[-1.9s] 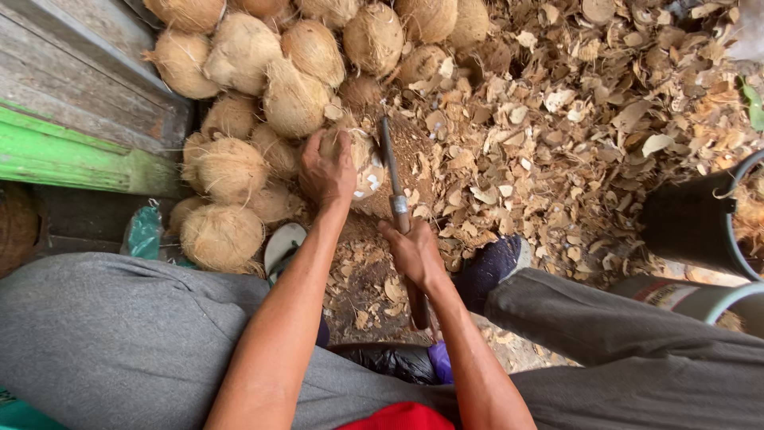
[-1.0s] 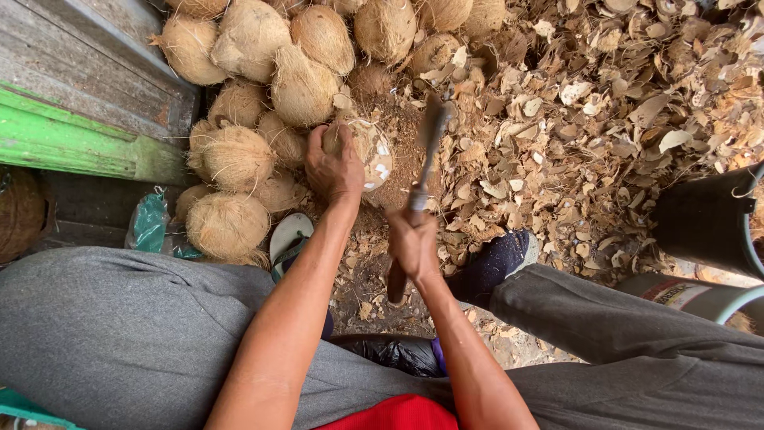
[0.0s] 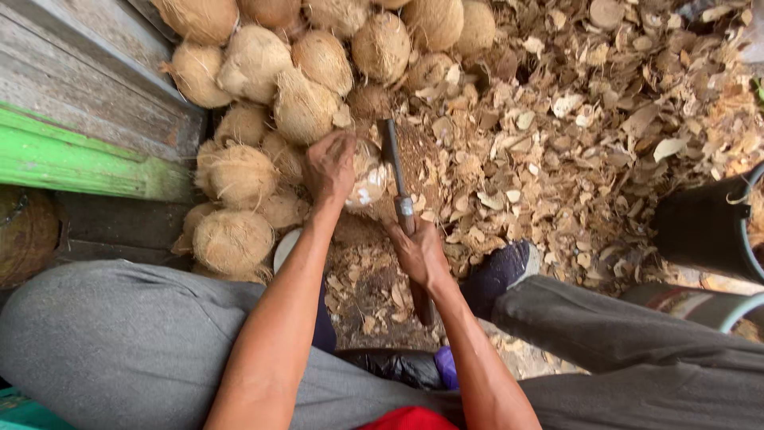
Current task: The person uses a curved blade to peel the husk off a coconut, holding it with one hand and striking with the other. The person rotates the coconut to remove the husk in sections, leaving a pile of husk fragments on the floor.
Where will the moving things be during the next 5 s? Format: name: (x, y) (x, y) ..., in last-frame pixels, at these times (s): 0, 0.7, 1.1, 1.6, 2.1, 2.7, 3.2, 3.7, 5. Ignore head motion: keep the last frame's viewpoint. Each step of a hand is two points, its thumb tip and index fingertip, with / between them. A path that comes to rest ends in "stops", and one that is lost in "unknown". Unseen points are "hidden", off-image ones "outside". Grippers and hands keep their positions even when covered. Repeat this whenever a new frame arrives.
wooden-handled blade: (406, 213) (427, 201) (420, 198) (417, 204) (398, 217) (439, 199) (444, 199) (410, 219) (429, 202)
left hand: (350, 133)/(350, 140) (348, 139)/(340, 144) (351, 143)/(344, 146) (333, 136)/(332, 140) (338, 136)/(338, 147) (348, 139)/(349, 146) (355, 136)/(350, 140) (348, 133)/(347, 138) (354, 136)/(346, 140)
right hand: (390, 222)/(395, 237) (405, 216)/(408, 234) (405, 220)/(409, 236) (399, 215)/(411, 234) (385, 229)/(399, 248) (415, 215)/(422, 239) (414, 212)/(418, 236) (393, 230)/(397, 249) (405, 216)/(412, 236)

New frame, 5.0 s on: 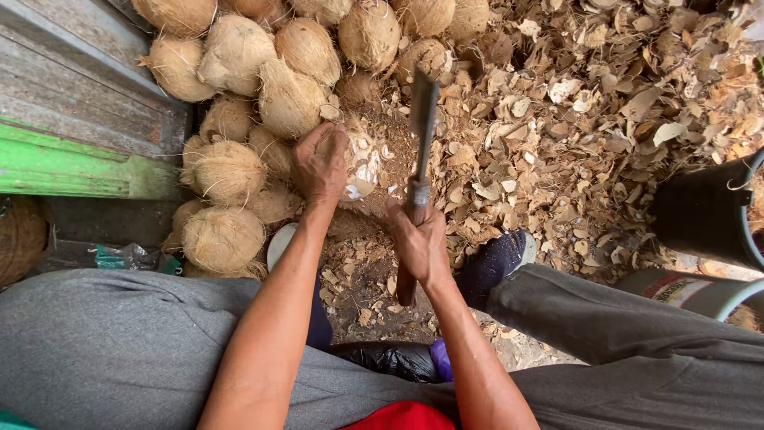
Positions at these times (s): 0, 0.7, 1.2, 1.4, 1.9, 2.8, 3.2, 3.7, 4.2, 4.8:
wooden-handled blade: (419, 192) (405, 222) (413, 197) (402, 207) (400, 209) (404, 206) (422, 211) (425, 194) (418, 201) (408, 199)
left hand: (341, 126)/(334, 129) (325, 128)/(326, 139) (352, 134)/(322, 129) (356, 135)/(327, 128) (364, 137)/(322, 121) (359, 123)/(308, 123) (359, 138)/(331, 126) (344, 124)/(333, 144) (356, 130)/(309, 136) (342, 114)/(335, 124)
right hand: (394, 207)/(402, 227) (388, 235)/(403, 244) (390, 206)/(402, 227) (383, 221)/(393, 235) (383, 225)/(390, 242) (390, 220)/(394, 241) (409, 228)/(424, 242) (409, 210)/(417, 223) (401, 216)/(411, 225) (381, 210)/(390, 230)

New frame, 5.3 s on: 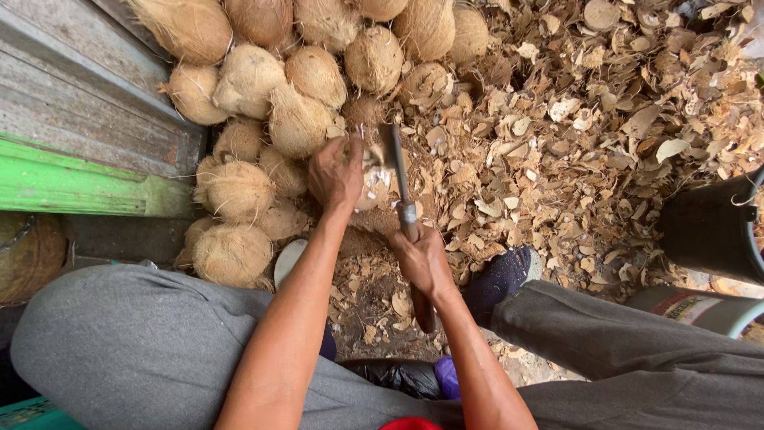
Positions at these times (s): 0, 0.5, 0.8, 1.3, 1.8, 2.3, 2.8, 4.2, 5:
wooden-handled blade: (407, 216) (414, 202) (406, 208) (427, 201) (444, 203) (406, 217) (412, 219) (423, 210) (419, 225)
right hand: (389, 226)/(402, 244) (396, 221)/(408, 245) (393, 214)/(406, 234) (407, 209)/(414, 229) (418, 213)/(425, 233) (394, 227)/(403, 249) (394, 233)/(399, 249) (405, 221)/(412, 240) (401, 239)/(404, 251)

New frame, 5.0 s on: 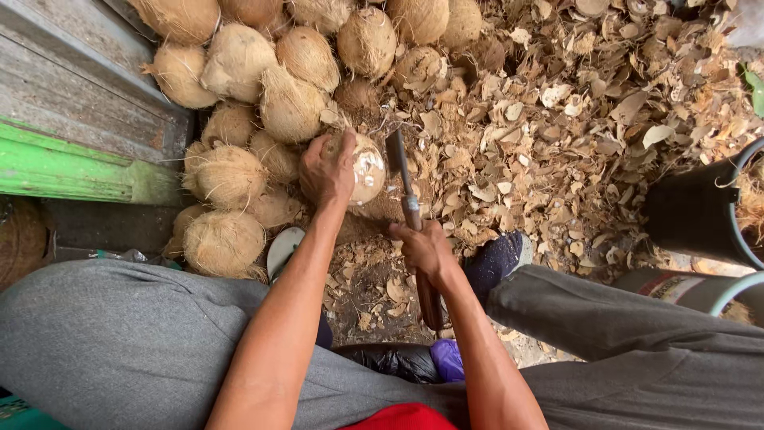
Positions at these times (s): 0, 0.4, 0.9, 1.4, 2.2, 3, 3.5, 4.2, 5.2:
wooden-handled blade: (413, 215) (404, 213) (414, 221) (424, 198) (408, 215) (423, 206) (412, 213) (410, 217) (417, 216)
left hand: (348, 130)/(329, 139) (351, 130)/(337, 145) (351, 134)/(336, 140) (351, 128)/(331, 130) (372, 136)/(332, 127) (369, 131)/(336, 141) (364, 137)/(337, 141) (360, 132)/(336, 137) (349, 129)/(338, 138)
right hand: (395, 229)/(398, 242) (388, 228)/(397, 246) (394, 237)/(404, 251) (399, 213)/(405, 232) (389, 229)/(399, 241) (408, 220)/(414, 236) (396, 228)/(407, 247) (393, 235)/(392, 245) (406, 223)/(411, 237)

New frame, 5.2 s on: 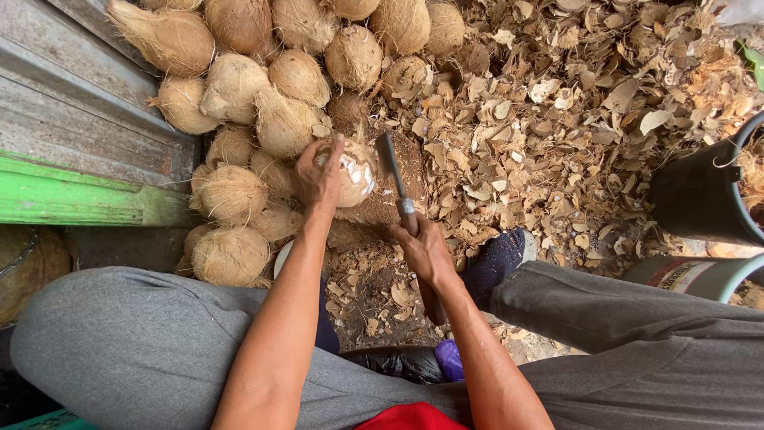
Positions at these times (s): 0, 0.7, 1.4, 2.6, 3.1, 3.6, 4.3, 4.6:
wooden-handled blade: (408, 215) (391, 212) (390, 205) (391, 208) (386, 203) (390, 200) (419, 192) (393, 210)
right hand: (398, 223)/(405, 236) (376, 219)/(379, 236) (374, 211)/(384, 230) (379, 210)/(388, 227) (382, 209)/(391, 231) (378, 206)/(391, 230) (399, 200)/(408, 225) (379, 218)/(390, 235)

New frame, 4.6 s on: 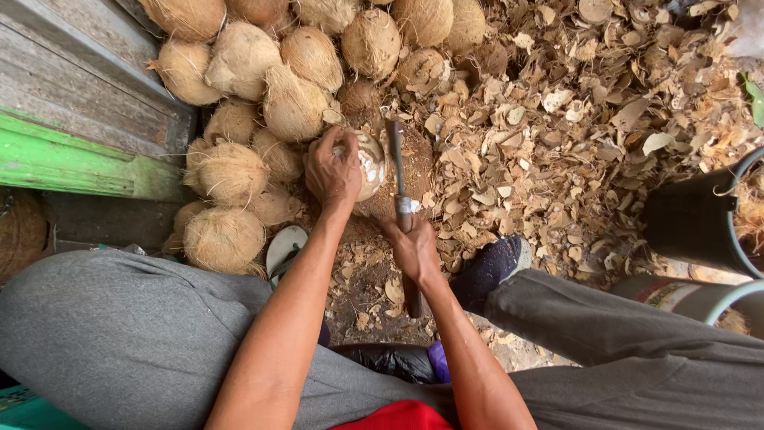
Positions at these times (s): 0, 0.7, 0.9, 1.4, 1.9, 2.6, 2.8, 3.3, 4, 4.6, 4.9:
wooden-handled blade: (403, 210) (428, 198) (406, 217) (431, 192) (402, 218) (433, 196) (408, 209) (410, 200) (431, 201) (404, 214) (416, 208)
left hand: (355, 131)/(344, 134) (351, 134)/(347, 141) (357, 134)/(347, 137) (345, 139)/(343, 143) (374, 140)/(320, 137) (357, 130)/(349, 145) (355, 133)/(350, 147) (351, 131)/(349, 141) (351, 131)/(347, 143) (351, 127)/(344, 138) (345, 129)/(340, 144)
right hand: (388, 218)/(399, 236) (403, 211)/(411, 235) (381, 225)/(392, 243) (402, 206)/(408, 231) (384, 222)/(393, 234) (417, 210)/(426, 228) (393, 217)/(403, 237) (395, 216)/(406, 226) (407, 209)/(410, 232) (387, 227)/(392, 242) (401, 217)/(409, 233)

